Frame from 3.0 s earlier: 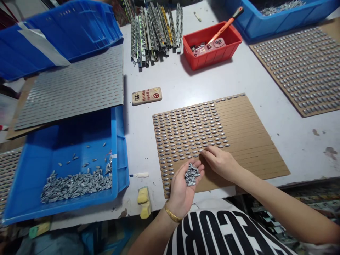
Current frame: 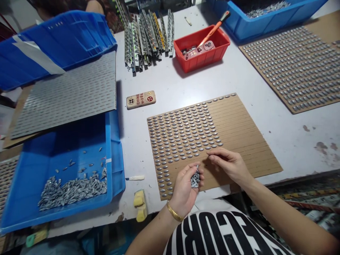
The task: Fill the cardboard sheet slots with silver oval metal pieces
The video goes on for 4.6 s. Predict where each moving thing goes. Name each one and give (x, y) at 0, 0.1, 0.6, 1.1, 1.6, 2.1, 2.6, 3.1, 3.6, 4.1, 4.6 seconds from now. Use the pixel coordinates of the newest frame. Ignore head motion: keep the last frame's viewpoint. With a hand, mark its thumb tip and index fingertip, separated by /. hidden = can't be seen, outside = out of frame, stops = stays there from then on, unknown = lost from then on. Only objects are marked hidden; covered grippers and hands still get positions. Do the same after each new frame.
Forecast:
handful of silver oval metal pieces: (195, 179) (195, 179) (193, 178) (196, 173) (201, 176) (201, 175) (204, 174) (208, 175) (208, 174) (212, 173) (209, 175)
left hand: (196, 167)/(199, 164) (197, 167)/(198, 163) (198, 168)/(197, 164) (205, 167)/(202, 165) (201, 164)/(203, 165) (205, 165)/(205, 163) (209, 165)/(210, 164) (211, 165)/(209, 163) (215, 165)/(212, 163) (216, 163)/(215, 159) (212, 163)/(210, 165)
right hand: (212, 159)/(208, 155) (210, 158)/(206, 155) (205, 153)/(203, 155) (208, 166)/(207, 168) (215, 154)/(209, 155) (212, 164)/(208, 164) (217, 168)/(209, 163) (220, 152)/(217, 153) (221, 151)/(215, 149) (230, 155)/(224, 155) (227, 150)/(221, 150)

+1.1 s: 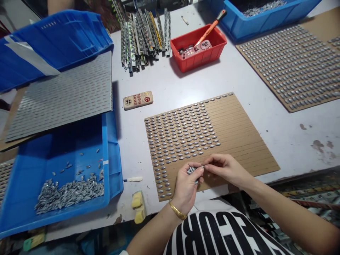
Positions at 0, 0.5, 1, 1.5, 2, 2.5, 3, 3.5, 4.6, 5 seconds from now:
handful of silver oval metal pieces: (193, 174) (198, 176) (199, 175) (202, 175) (206, 175) (205, 174) (210, 173) (207, 176) (157, 188) (156, 192)
left hand: (202, 167)/(199, 165) (199, 164)/(200, 165) (203, 166)/(202, 163) (207, 165)/(208, 164) (208, 165)/(207, 163) (212, 165)/(209, 163) (213, 163)/(213, 159) (209, 163)/(208, 165) (160, 179)/(163, 179) (156, 180)/(161, 181)
right hand: (206, 167)/(205, 168) (213, 154)/(207, 155) (210, 165)/(206, 164) (214, 168)/(207, 163) (218, 151)/(214, 152) (218, 151)/(213, 149) (227, 155)/(222, 155) (224, 150)/(219, 149) (172, 181)/(172, 182) (177, 170)/(171, 171)

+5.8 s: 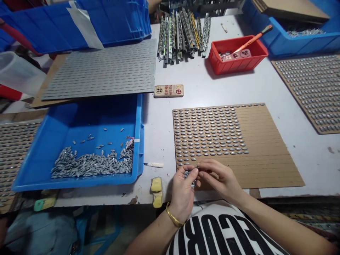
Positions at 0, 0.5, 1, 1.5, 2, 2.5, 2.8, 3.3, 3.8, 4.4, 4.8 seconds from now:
handful of silver oval metal pieces: (190, 178) (197, 181) (197, 180) (209, 184) (206, 182) (203, 181) (207, 178) (209, 177) (212, 175) (213, 175) (217, 176)
left hand: (197, 169)/(194, 170) (198, 171)/(197, 167) (194, 166)/(199, 164) (205, 164)/(213, 171) (207, 168)/(205, 171) (208, 168)/(207, 166) (213, 168)/(210, 167) (213, 166)/(209, 166) (220, 165)/(216, 169) (213, 164)/(212, 162) (217, 164)/(217, 163)
right hand: (203, 174)/(198, 168) (208, 163)/(203, 164) (207, 164)/(201, 161) (214, 173)/(206, 173) (211, 160)/(208, 162) (215, 166)/(210, 164) (221, 167)/(219, 169) (219, 160)/(214, 162) (230, 171)/(224, 172) (227, 160)/(220, 159) (228, 161)/(221, 158)

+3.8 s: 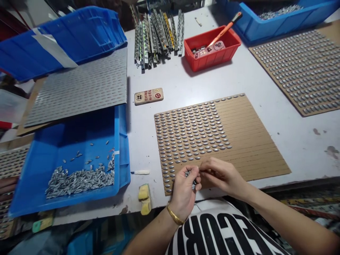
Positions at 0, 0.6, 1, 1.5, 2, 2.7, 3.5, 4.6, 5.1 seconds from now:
handful of silver oval metal pieces: (191, 178) (194, 178) (197, 178) (201, 178) (208, 176) (204, 176) (210, 173) (211, 174) (216, 174)
left hand: (198, 168)/(196, 172) (193, 167)/(193, 165) (197, 166)/(199, 165) (206, 166)/(205, 166) (210, 165)/(211, 163) (210, 167)/(205, 165) (215, 163)/(213, 165) (216, 163)/(214, 162) (213, 158)/(217, 163)
right hand: (206, 173)/(201, 174) (209, 159)/(203, 159) (209, 161)/(203, 159) (213, 166)/(208, 165) (219, 162)/(213, 160) (215, 157)/(209, 157) (221, 167)/(217, 165) (227, 161)/(218, 156) (231, 163)/(227, 161)

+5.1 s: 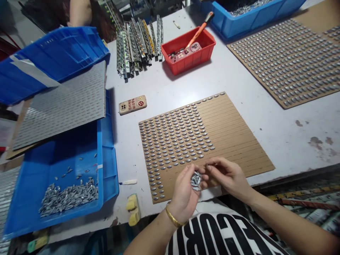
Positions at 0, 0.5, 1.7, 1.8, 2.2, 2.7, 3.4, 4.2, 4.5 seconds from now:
handful of silver oval metal pieces: (195, 181) (194, 180) (201, 179) (201, 179) (197, 180) (182, 183) (147, 200) (156, 197) (162, 201)
left hand: (192, 165)/(197, 168) (194, 170)/(195, 169) (204, 172)/(202, 169) (204, 171)/(202, 170) (200, 170)/(201, 169) (189, 177)/(190, 177) (145, 192)/(148, 187) (159, 188)/(161, 190) (162, 189)/(167, 188)
right hand: (211, 168)/(208, 165) (209, 157)/(207, 158) (220, 156)/(216, 156) (218, 155)/(216, 156) (217, 152)/(216, 154) (197, 181)/(191, 181) (169, 177)/(164, 178) (166, 191)/(163, 189) (173, 190)/(164, 188)

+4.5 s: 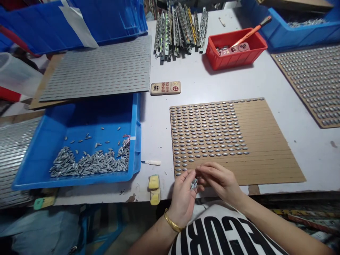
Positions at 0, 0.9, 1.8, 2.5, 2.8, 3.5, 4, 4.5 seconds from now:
handful of silver oval metal pieces: (194, 183) (189, 183) (200, 182) (197, 180) (204, 178) (203, 179) (207, 180) (216, 180)
left hand: (195, 171)/(199, 172) (188, 172)/(194, 169) (200, 172)/(201, 169) (203, 170)/(203, 173) (210, 168)/(209, 172) (204, 167)/(207, 167) (210, 169)/(209, 167) (221, 169)/(222, 167)
right hand: (207, 175)/(198, 171) (203, 163)/(197, 163) (213, 164)/(207, 163) (212, 168)/(207, 165) (216, 175)/(212, 174) (219, 161)/(210, 161) (221, 167)/(215, 164) (229, 174)/(220, 166)

